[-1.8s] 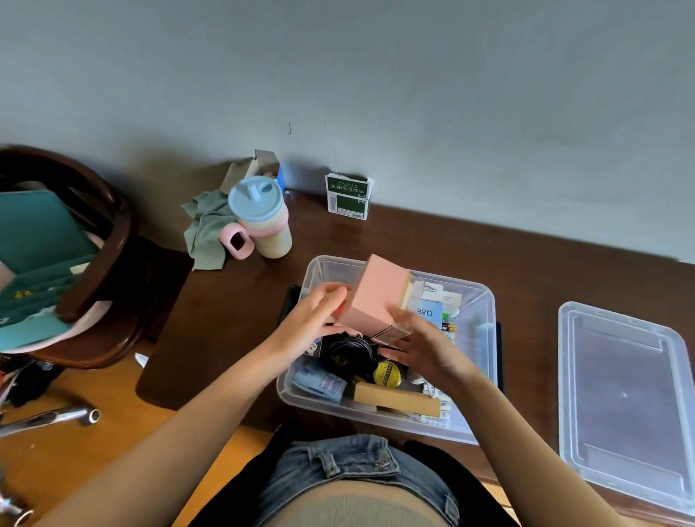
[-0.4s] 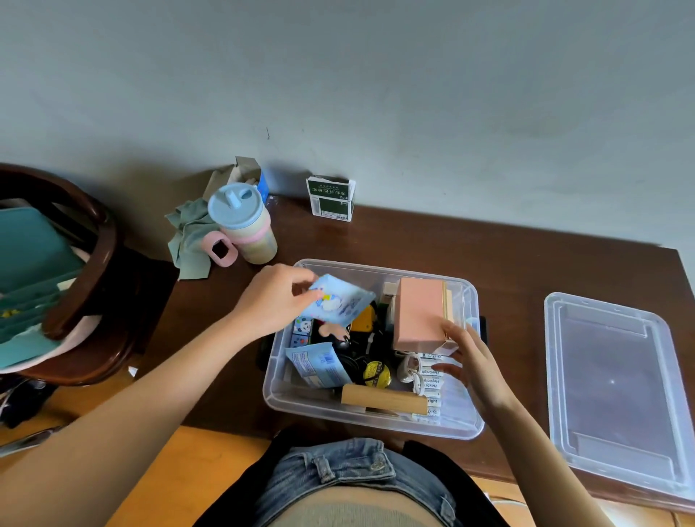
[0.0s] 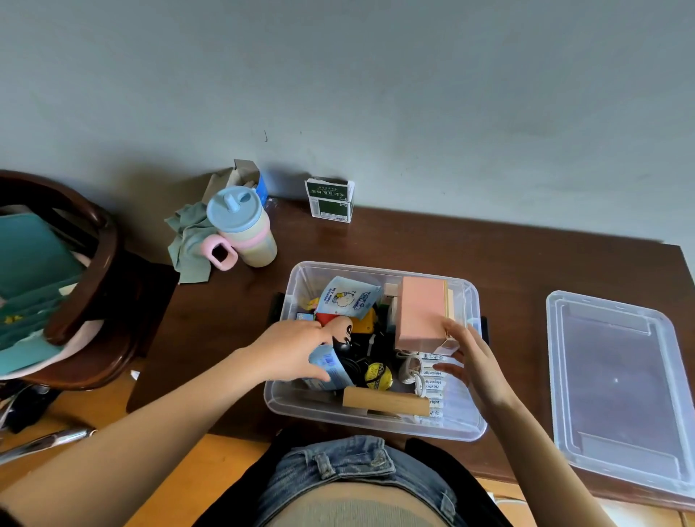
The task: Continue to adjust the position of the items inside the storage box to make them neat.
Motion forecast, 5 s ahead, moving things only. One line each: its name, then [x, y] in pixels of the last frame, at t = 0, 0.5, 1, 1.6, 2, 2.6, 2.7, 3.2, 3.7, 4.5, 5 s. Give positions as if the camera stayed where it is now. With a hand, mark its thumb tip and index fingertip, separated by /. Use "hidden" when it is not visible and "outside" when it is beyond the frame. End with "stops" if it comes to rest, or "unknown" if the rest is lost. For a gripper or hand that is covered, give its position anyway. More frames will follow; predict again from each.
pink box with rose under clear lid: [426, 315] [423, 325] [409, 332] [444, 330] [443, 319] [378, 317] [376, 316] [418, 309] [416, 313] [405, 321] [392, 328]
blue wet wipes packet: [329, 368] [356, 301] stops
coiled black cable: [359, 353] [359, 353] [353, 368] [374, 320] [393, 313] [393, 307] [393, 306] [393, 300] stops
panda picture folding cube: [305, 318] [305, 318] [305, 318] [305, 318] [305, 318] [319, 326] [322, 328] [341, 340] [403, 364] stops
Shin-chan cartoon doll: [337, 327] [337, 327] [337, 327] [337, 327] [337, 327] [337, 327] [337, 327] [337, 327] [337, 327] [339, 312] [341, 314]
left hand: [332, 373]/[326, 350] [320, 306]/[324, 280] [329, 367]/[347, 334] [356, 316]/[352, 318] [380, 321]/[380, 298] [316, 345]/[319, 338] [310, 343]/[317, 315] [345, 344]/[330, 319] [330, 342]/[333, 332] [342, 315]/[328, 282] [340, 326]/[316, 344]
right hand: [445, 322]/[432, 316] [444, 332]/[431, 324] [429, 340]/[416, 328] [468, 342]/[451, 335] [468, 333]/[450, 324] [402, 325]/[386, 317] [399, 322]/[387, 312] [442, 318]/[424, 310] [439, 322]/[422, 314] [427, 330]/[412, 321] [419, 327]/[403, 319]

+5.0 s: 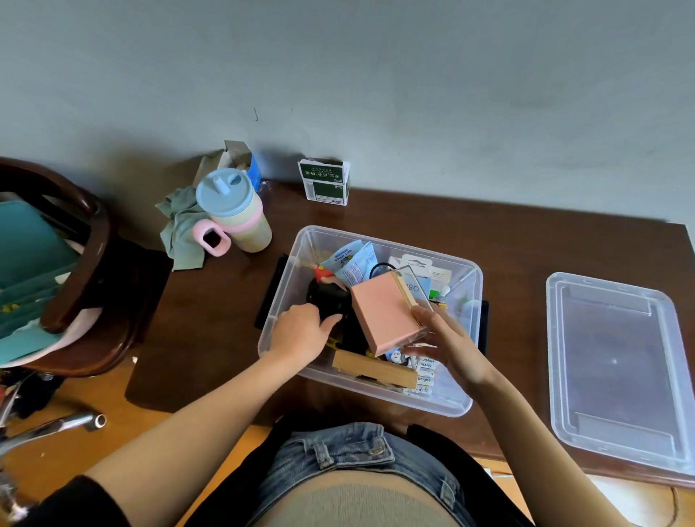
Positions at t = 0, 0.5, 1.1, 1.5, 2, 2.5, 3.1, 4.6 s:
pink box with rose under clear lid: [388, 312] [401, 311] [429, 313] [418, 308] [325, 313] [306, 325] [306, 325] [321, 359]
yellow utility knife: hidden hidden [375, 275] [362, 287] stops
left hand: [336, 311]/[312, 329] [314, 353]/[308, 350] [378, 283]/[371, 286] [323, 304]/[329, 321] [326, 268]/[337, 274] [311, 340]/[336, 274] [303, 346]/[321, 285] [326, 377]/[332, 315]
right hand: [415, 311]/[399, 303] [426, 311]/[410, 299] [453, 319]/[435, 313] [444, 313]/[427, 299] [349, 311]/[356, 282] [314, 331]/[324, 284] [337, 332]/[343, 280] [345, 344]/[340, 307]

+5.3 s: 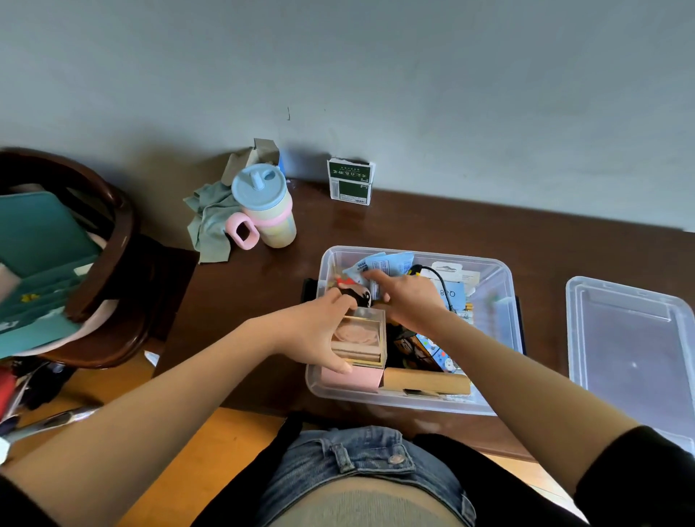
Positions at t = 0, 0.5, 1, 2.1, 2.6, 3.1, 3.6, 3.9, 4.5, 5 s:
pink box with rose under clear lid: [356, 348] [360, 353] [359, 356] [358, 365] [358, 365] [358, 365] [358, 365] hidden hidden hidden
panda picture folding cube: [432, 352] [432, 352] hidden [433, 348] [423, 324] [408, 320] [357, 337] [361, 354] [363, 366] [353, 367]
Shin-chan cartoon doll: [352, 290] [353, 298] [355, 302] [363, 305] [361, 303] [358, 301] [356, 299] [356, 299] [356, 299] [359, 306]
left hand: [353, 368]/[356, 311] [353, 378]/[359, 318] [342, 354]/[349, 342] [367, 320]/[366, 303] [375, 305]/[381, 296] [384, 296]/[395, 290] [347, 301]/[348, 306] [366, 326]/[370, 311] [367, 345]/[365, 320] [363, 320]/[352, 299]
right hand: [370, 300]/[364, 268] [375, 302]/[364, 277] [391, 328]/[379, 327] [433, 337]/[437, 330] [428, 328]/[435, 314] [430, 296]/[411, 295] [365, 358]/[372, 304] [363, 360]/[365, 318] [369, 353]/[371, 325] [370, 358]/[367, 326]

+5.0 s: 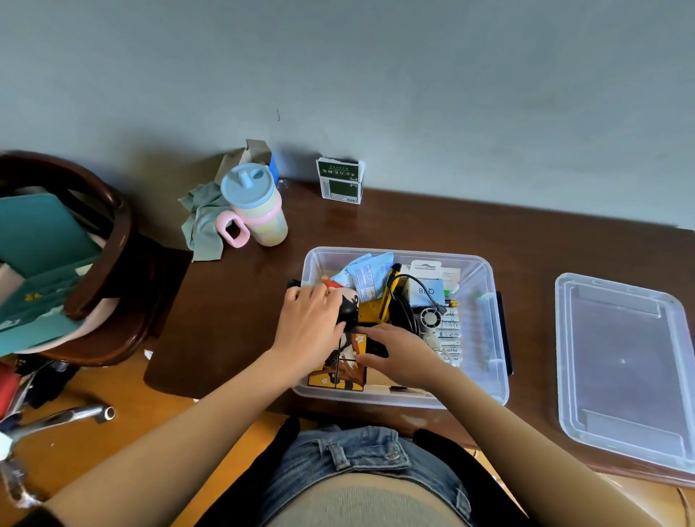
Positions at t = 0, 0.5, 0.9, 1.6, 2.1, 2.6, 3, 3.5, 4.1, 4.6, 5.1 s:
blue wet wipes packet: hidden hidden hidden [385, 293] [385, 293] [365, 300] [373, 276] [382, 265] [329, 295] [276, 296] [269, 314]
blue wet wipes packet: [367, 276] [367, 276] [367, 276] [367, 276] [361, 305] [358, 308] [361, 289] [345, 289] [326, 296] [273, 297] [264, 313]
Shin-chan cartoon doll: [342, 301] [350, 298] [337, 276] [401, 343] [405, 350] stops
left hand: [347, 315]/[337, 295] [361, 315]/[344, 275] [345, 294]/[334, 258] [394, 347]/[406, 316] [355, 297]/[368, 290] [342, 305]/[352, 298] [352, 291]/[356, 283] [340, 299]/[345, 287] [324, 277]/[341, 274] [282, 286]/[269, 277] [273, 304]/[262, 295]
right hand: [354, 352]/[353, 322] [386, 338]/[378, 334] [401, 302]/[392, 302] [432, 320]/[426, 331] [431, 283]/[436, 297] [379, 295]/[377, 284] [382, 277]/[385, 272] [396, 258]/[393, 262] [339, 294]/[343, 299] [344, 289]/[341, 285] [343, 299]/[336, 290]

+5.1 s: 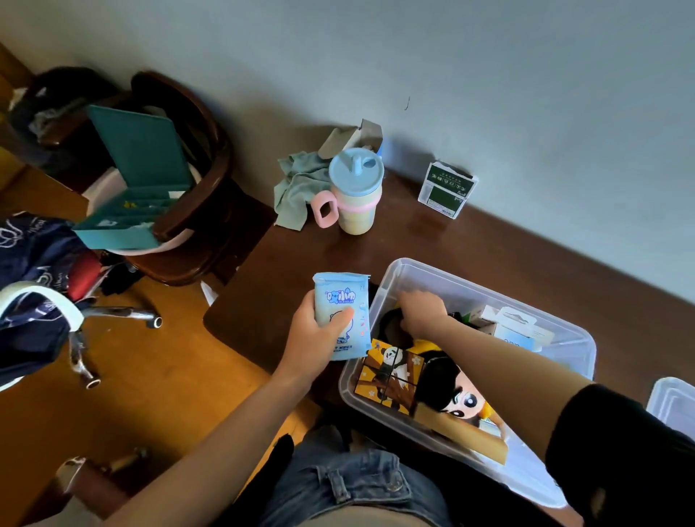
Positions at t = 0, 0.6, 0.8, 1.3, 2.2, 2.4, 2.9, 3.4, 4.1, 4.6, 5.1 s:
blue wet wipes packet: [343, 314] [415, 280] [450, 289] [431, 309] [443, 319] [442, 318] [438, 313] [434, 330] stops
blue wet wipes packet: [344, 317] [410, 280] [440, 289] [418, 307] [426, 319] [425, 318] [420, 313] hidden hidden hidden hidden
Shin-chan cartoon doll: [456, 391] [456, 391] [456, 391] [456, 391] [456, 391] [456, 391] [456, 391] [456, 391] [456, 391] [462, 400] [495, 375]
black tape roll: [395, 327] [418, 335] [427, 339] [435, 343] [439, 344] [439, 344] [437, 345] [427, 340] hidden hidden hidden
left hand: [349, 306]/[340, 292] [399, 285]/[400, 259] [420, 295]/[425, 268] [406, 321]/[401, 294] [400, 329]/[424, 327] [401, 329]/[425, 326] [403, 328]/[412, 329] [424, 326]/[440, 321] [448, 344]/[463, 344] [466, 384]/[466, 370] [482, 338]/[489, 345]
right hand: [408, 314]/[402, 302] [439, 333]/[432, 337] [444, 337]/[432, 337] [449, 343]/[440, 338] [458, 344]/[442, 339] [458, 341]/[444, 336] [461, 341]/[447, 339] [448, 345]/[431, 320] [507, 407]/[510, 403] [506, 424]/[503, 424] [533, 417]/[525, 407]

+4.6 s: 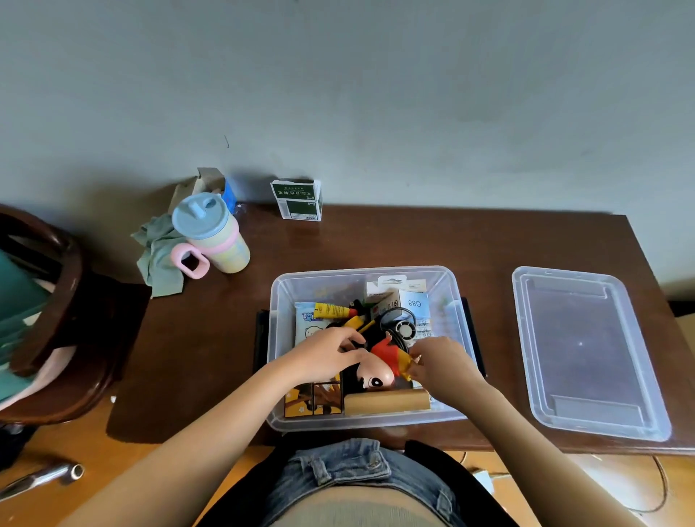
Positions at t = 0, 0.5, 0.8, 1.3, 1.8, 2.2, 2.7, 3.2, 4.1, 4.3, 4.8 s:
Shin-chan cartoon doll: [380, 365] [386, 330] [364, 306] [292, 287] [281, 299] [284, 296] [313, 304] [315, 310] [309, 313] [308, 310] [301, 296]
left hand: [368, 349]/[369, 338] [350, 304]/[366, 308] [371, 313]/[353, 270] [300, 297]/[275, 259] [297, 306]/[263, 269] [300, 304]/[269, 266] [331, 317]/[317, 279] [315, 320]/[306, 293] [305, 321]/[306, 286] [307, 316]/[307, 286] [341, 314]/[341, 311]
right hand: [414, 364]/[414, 366] [420, 346]/[412, 341] [390, 339]/[378, 341] [344, 302]/[331, 299] [326, 334]/[321, 320] [338, 331]/[325, 332] [369, 334]/[356, 337] [344, 334]/[355, 340] [329, 292]/[326, 309] [327, 293]/[320, 306] [397, 328]/[392, 341]

